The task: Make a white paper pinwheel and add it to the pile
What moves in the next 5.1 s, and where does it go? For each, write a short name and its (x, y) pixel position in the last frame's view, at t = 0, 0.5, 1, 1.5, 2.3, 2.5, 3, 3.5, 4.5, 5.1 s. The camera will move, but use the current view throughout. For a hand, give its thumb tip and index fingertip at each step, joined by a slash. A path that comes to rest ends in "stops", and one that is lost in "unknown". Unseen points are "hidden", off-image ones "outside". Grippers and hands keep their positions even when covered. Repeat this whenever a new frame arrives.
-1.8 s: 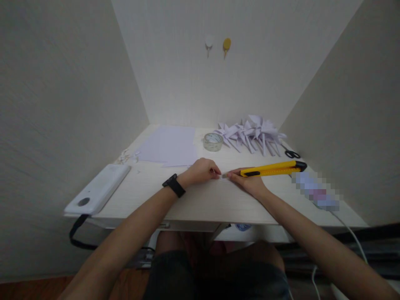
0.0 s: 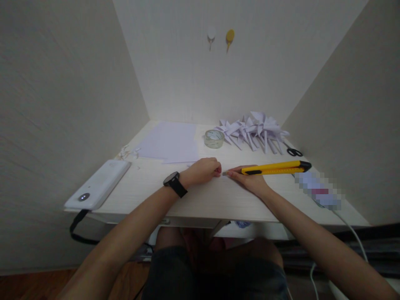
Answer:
yellow utility knife: (272, 169) (272, 168) (271, 169) (271, 168) (272, 169) (272, 169) (272, 170) (272, 171) (273, 171) (276, 178)

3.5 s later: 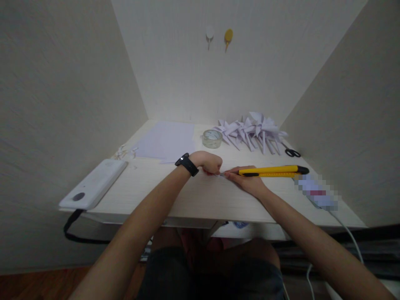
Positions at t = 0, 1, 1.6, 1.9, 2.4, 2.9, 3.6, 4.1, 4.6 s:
yellow utility knife: (269, 172) (270, 172) (273, 179) (269, 205) (273, 204) (269, 205) (274, 191) (272, 195) (271, 195)
left hand: (216, 175)/(211, 177) (216, 174)/(213, 176) (218, 173)/(214, 176) (219, 171)/(219, 173) (224, 166)/(225, 168) (218, 172)/(219, 172) (219, 172)/(220, 174) (218, 174)/(218, 176) (217, 175)/(219, 176)
right hand: (225, 174)/(224, 175) (225, 174)/(225, 175) (227, 174)/(225, 175) (231, 180)/(224, 177) (233, 173)/(230, 171) (229, 183)/(222, 176) (229, 174)/(226, 174) (228, 178)/(224, 177) (228, 178)/(225, 178)

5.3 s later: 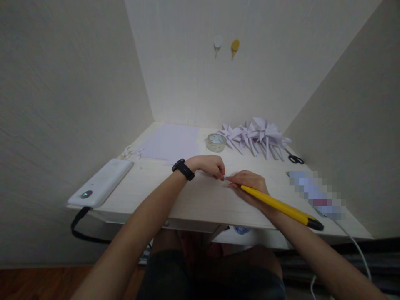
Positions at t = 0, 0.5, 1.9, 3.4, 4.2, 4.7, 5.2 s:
yellow utility knife: (275, 204) (289, 177) (274, 176) (264, 176) (269, 182) stops
rolled white paper stick: hidden (211, 173) (211, 183) (211, 183) (211, 183) (203, 167) (205, 166)
white paper square: (181, 156) (181, 156) (181, 156) (181, 156) (182, 156) (181, 156) (190, 134)
left hand: (220, 178)/(221, 180) (220, 175)/(226, 175) (234, 167)/(227, 171) (223, 181)/(226, 182) (185, 162)/(186, 162) (183, 160)/(182, 163) (183, 138)/(183, 133)
right hand: (230, 184)/(227, 183) (243, 165)/(244, 166) (296, 176)/(280, 169) (259, 174)/(263, 176) (239, 173)/(237, 166) (215, 164)/(211, 163) (218, 159)/(215, 157)

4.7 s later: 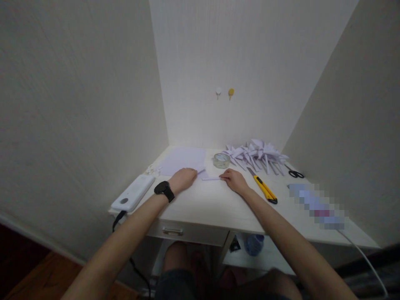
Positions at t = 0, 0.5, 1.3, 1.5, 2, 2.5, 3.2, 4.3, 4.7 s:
white paper square: (195, 171) (202, 153) (234, 172) (231, 177) (233, 169) (233, 170) (236, 172) (229, 181) (229, 186)
left hand: (196, 175)/(195, 178) (197, 156)/(197, 152) (226, 169)/(226, 166) (222, 167)/(221, 168) (217, 167)/(218, 169) (214, 165)/(218, 164) (223, 167)/(224, 168) (224, 159)/(225, 162) (228, 166)/(226, 170)
right hand: (222, 178)/(219, 177) (225, 174)/(222, 172) (243, 180)/(239, 173) (243, 181)/(238, 177) (247, 170)/(246, 165) (249, 175)/(248, 167) (253, 169)/(251, 159) (232, 175)/(234, 178) (231, 180)/(231, 179)

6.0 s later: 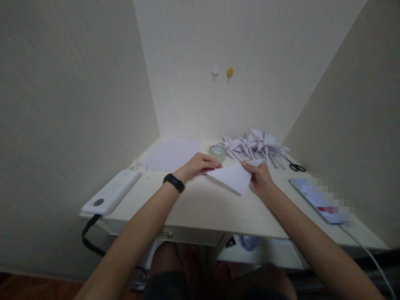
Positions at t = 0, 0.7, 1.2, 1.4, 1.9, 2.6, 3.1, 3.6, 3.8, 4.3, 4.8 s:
white paper square: (234, 176) (240, 179) (242, 164) (230, 166) (229, 185) (215, 169) (214, 175) (217, 165) (217, 164) (225, 164) (228, 161)
left hand: (220, 165)/(220, 165) (226, 177)/(222, 180) (227, 165)/(227, 166) (223, 157)/(223, 160) (228, 170)/(222, 174) (208, 154)/(207, 156) (213, 159)/(212, 161) (213, 148)/(220, 157) (215, 150)/(220, 157) (218, 170)/(220, 165) (212, 157)/(212, 148)
right hand: (241, 163)/(244, 163) (241, 161)/(245, 163) (252, 153)/(255, 155) (248, 154)/(246, 156) (233, 178)/(232, 179) (238, 171)/(237, 165) (223, 189)/(220, 173) (227, 179)/(226, 166) (228, 176)/(228, 166) (237, 164)/(238, 164) (245, 164)/(245, 160)

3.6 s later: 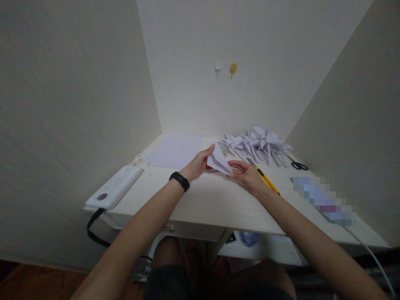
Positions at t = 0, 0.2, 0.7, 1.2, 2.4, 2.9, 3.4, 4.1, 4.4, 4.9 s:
white paper square: (219, 162) (219, 161) (227, 161) (230, 158) (241, 143) (246, 150) (253, 161) (244, 153) (244, 153) (234, 154)
left hand: (215, 145)/(222, 154) (217, 147)/(222, 154) (220, 167)/(222, 162) (214, 154)/(214, 144) (216, 148)/(217, 153) (229, 158)/(227, 160) (232, 171)/(230, 170) (222, 159)/(220, 159) (227, 162)/(228, 162) (227, 158)/(225, 162)
right hand: (229, 176)/(228, 163) (230, 173)/(230, 163) (239, 161)/(240, 162) (247, 161)/(247, 157) (259, 153)/(261, 156) (251, 157)/(252, 153) (262, 167)/(264, 138) (266, 161)/(268, 161) (261, 155)/(265, 157) (243, 158)/(243, 150)

